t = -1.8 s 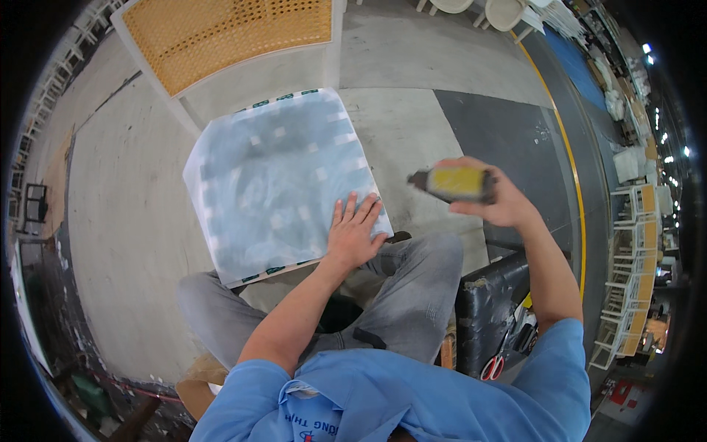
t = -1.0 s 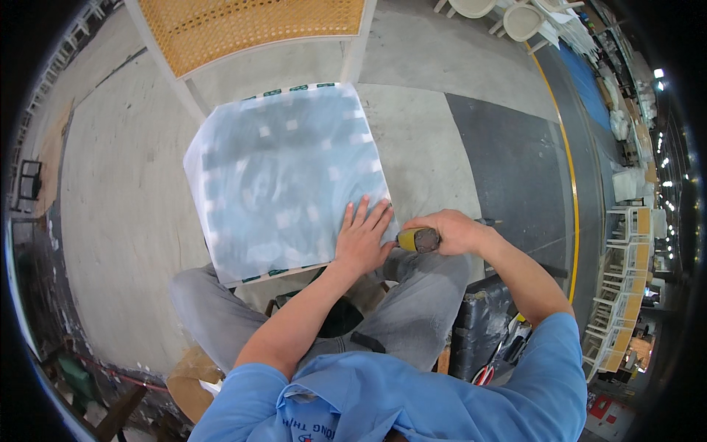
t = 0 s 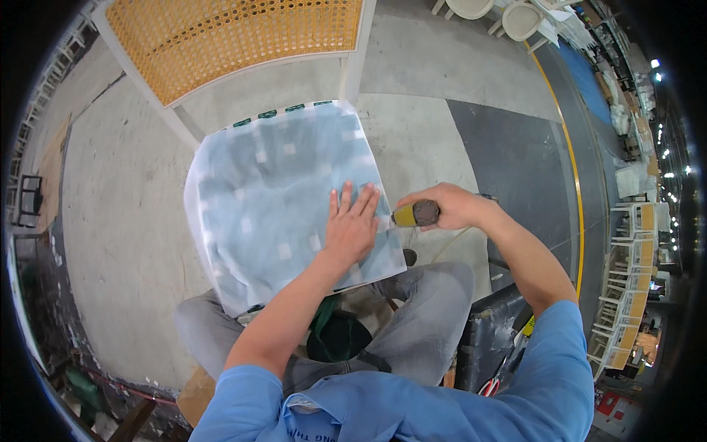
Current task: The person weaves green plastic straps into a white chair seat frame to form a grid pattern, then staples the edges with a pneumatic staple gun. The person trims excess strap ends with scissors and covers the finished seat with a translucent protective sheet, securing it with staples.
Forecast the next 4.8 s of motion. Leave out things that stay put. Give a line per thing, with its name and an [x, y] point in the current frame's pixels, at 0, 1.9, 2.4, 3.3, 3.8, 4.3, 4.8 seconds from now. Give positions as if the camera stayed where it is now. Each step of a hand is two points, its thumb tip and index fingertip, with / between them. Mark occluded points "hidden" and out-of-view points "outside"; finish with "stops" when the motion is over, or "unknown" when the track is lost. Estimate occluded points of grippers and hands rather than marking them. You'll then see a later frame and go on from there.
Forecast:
yellow pneumatic staple gun: [415, 214] [382, 125] [386, 100] [429, 123] [509, 311] [512, 340] [499, 298]
white chair with cane backrest: [271, 127] [271, 127] [271, 127] [274, 120] [276, 121] [271, 98] [290, 104]
translucent white protective sheet: [289, 202] [292, 204] [297, 196] [295, 198] [289, 190] [306, 168] [320, 180]
left hand: [376, 217]/[375, 187] [353, 146]/[354, 126] [345, 124]/[350, 107] [218, 184]/[204, 175] [224, 249]/[229, 251] [273, 239]/[269, 243] [285, 265]/[285, 263]
right hand: [424, 228]/[400, 203] [389, 142]/[374, 122] [381, 119]/[378, 103] [412, 132]/[418, 127] [498, 316]/[502, 293] [499, 347]/[506, 326] [488, 294]/[491, 282]

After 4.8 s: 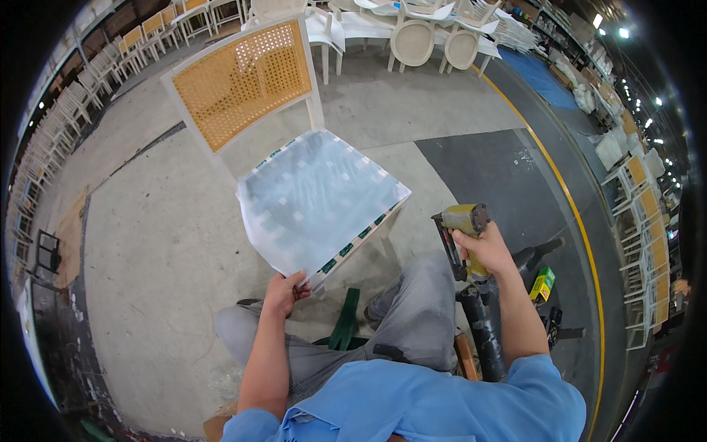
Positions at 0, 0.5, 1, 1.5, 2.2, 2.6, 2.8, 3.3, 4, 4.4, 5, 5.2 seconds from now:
yellow pneumatic staple gun: [464, 235] [424, 191] [415, 192] [398, 206] [381, 222] [366, 237] [354, 245] [346, 251] [520, 292] [505, 312] [513, 306] [513, 306]
white chair with cane backrest: [289, 155] [278, 157] [278, 157] [278, 157] [278, 157] [278, 157] [278, 157] [278, 157] [278, 157] [278, 157] [273, 155] [261, 177]
translucent white protective sheet: [318, 202] [316, 204] [315, 205] [313, 204] [322, 203] [317, 205] [315, 204] [314, 205] [307, 208] [304, 208] [312, 207] [314, 216]
left hand: [301, 269]/[301, 271] [309, 289]/[306, 293] [308, 290]/[306, 295] [309, 291]/[308, 296] [309, 289]/[309, 294] [310, 287]/[310, 292] [309, 287]/[309, 291] [308, 285]/[309, 290] [291, 289]/[292, 291] [257, 261]/[258, 264] [265, 226]/[273, 231] [284, 245]/[298, 246]
right hand: [451, 232]/[454, 228] [410, 192]/[415, 195] [404, 195]/[410, 199] [389, 211]/[396, 213] [374, 228]/[381, 229] [360, 240]/[368, 240] [352, 250]/[359, 248] [349, 253]/[355, 250] [525, 277]/[516, 282] [523, 296]/[521, 301] [342, 251]/[348, 260] [369, 233]/[369, 247]

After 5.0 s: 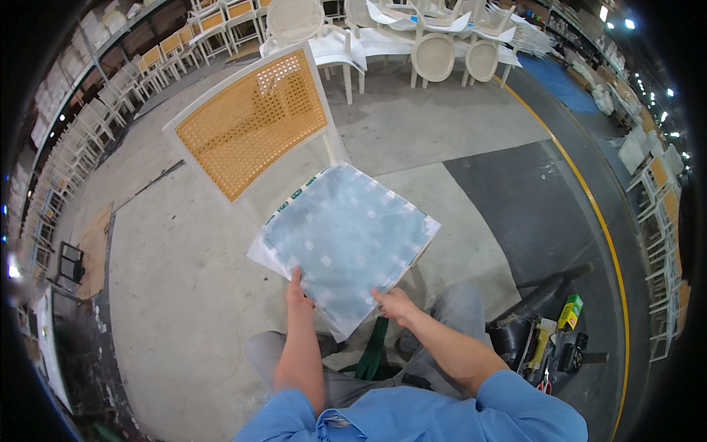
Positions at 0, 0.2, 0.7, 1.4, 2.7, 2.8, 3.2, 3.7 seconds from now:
white chair with cane backrest: [304, 193] [292, 217] [265, 260] [276, 253] stops
translucent white protective sheet: [345, 243] [347, 253] [330, 260] [348, 256] [337, 247] [336, 246] [344, 254] [342, 252]
left hand: [298, 262]/[306, 266] [316, 282]/[330, 281] [352, 326]/[355, 331] [289, 313]/[281, 311] [277, 298]/[270, 295] [277, 299]/[262, 293] [292, 326]/[265, 308] [405, 297]/[406, 286]
right hand: [374, 289]/[380, 296] [401, 270]/[401, 283] [408, 266]/[410, 268] [414, 279]/[417, 279] [412, 261]/[414, 264] [412, 264]/[417, 264] [415, 283]/[423, 275] [411, 283]/[419, 276]

